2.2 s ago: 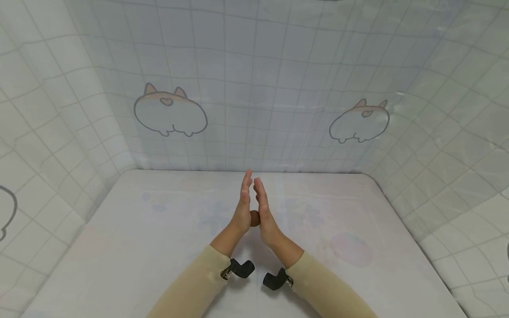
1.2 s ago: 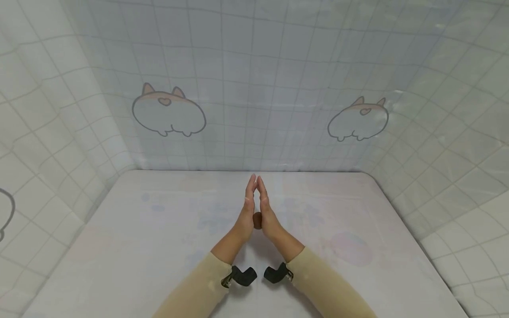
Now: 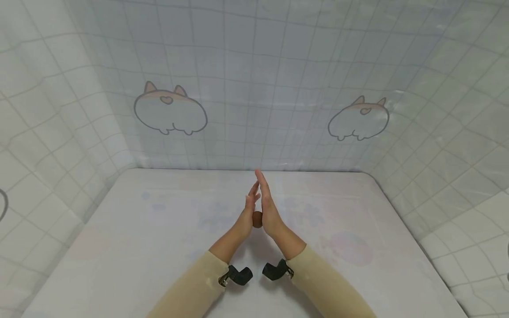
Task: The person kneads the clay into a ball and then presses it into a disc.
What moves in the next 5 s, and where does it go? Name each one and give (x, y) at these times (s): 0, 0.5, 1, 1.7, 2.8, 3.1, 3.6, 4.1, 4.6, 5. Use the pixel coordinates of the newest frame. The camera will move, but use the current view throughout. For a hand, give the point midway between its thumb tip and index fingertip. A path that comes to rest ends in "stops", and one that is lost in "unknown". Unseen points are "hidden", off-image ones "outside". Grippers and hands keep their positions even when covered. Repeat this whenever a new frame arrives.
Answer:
left hand: (244, 187) (233, 181) (232, 177) unknown

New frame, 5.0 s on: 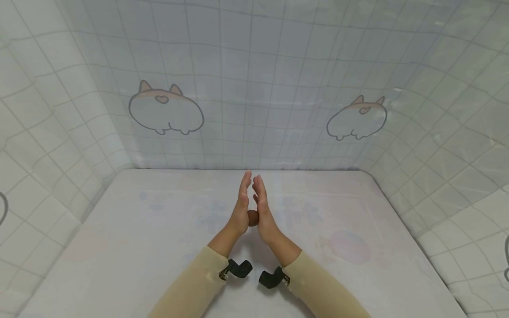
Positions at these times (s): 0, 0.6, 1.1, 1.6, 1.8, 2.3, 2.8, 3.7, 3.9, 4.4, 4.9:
left hand: (238, 182) (241, 187) (237, 183) (246, 188) (246, 191) (232, 182) (243, 185) (233, 180) (234, 179) (242, 183) (242, 184)
right hand: (254, 188) (259, 179) (254, 188) (261, 182) (257, 181) (247, 190) (253, 183) (244, 185) (247, 187) (255, 177) (251, 175)

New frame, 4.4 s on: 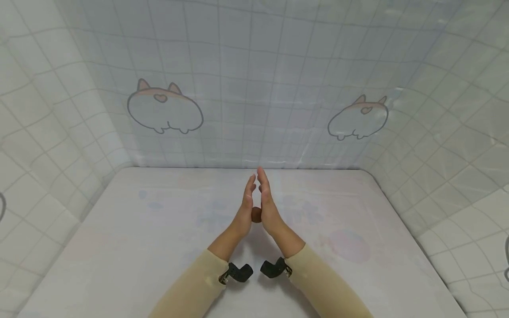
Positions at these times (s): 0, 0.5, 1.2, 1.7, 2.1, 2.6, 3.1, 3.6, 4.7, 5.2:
left hand: (243, 184) (243, 186) (238, 177) (248, 188) (243, 186) (231, 178) (240, 183) (237, 182) (242, 183) (229, 175)
right hand: (256, 178) (252, 176) (252, 184) (261, 177) (257, 178) (248, 189) (253, 182) (248, 183) (251, 178) (242, 186)

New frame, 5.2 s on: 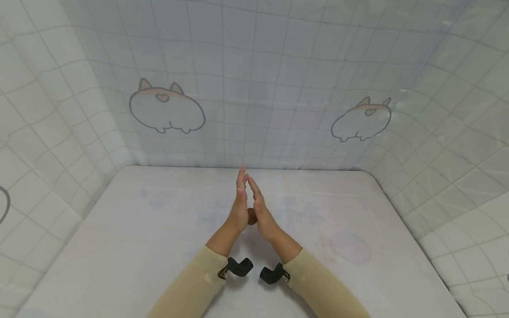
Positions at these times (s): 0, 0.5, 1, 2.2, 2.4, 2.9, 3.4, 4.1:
left hand: (233, 177) (244, 184) (243, 183) (245, 190) (240, 185) (228, 177) (243, 186) (241, 186)
right hand: (246, 188) (254, 186) (257, 179) (258, 181) (253, 185) (252, 190) (255, 178) (254, 184)

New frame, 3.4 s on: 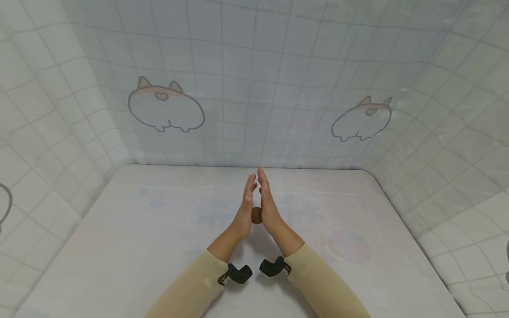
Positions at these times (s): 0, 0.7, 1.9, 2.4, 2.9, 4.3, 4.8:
right hand: (255, 177) (254, 183) (257, 184) (257, 180) (254, 187) (246, 192) (259, 181)

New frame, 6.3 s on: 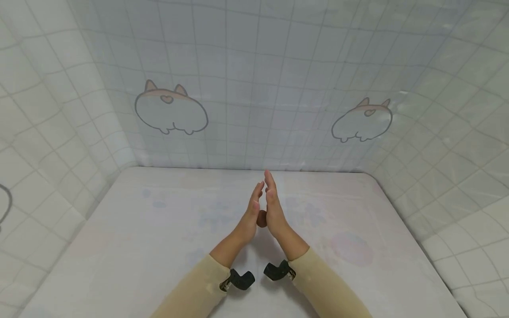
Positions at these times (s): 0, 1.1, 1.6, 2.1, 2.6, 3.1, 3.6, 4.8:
left hand: (252, 191) (248, 187) (256, 195) (246, 185) (252, 187) (247, 187) (242, 183) (245, 188)

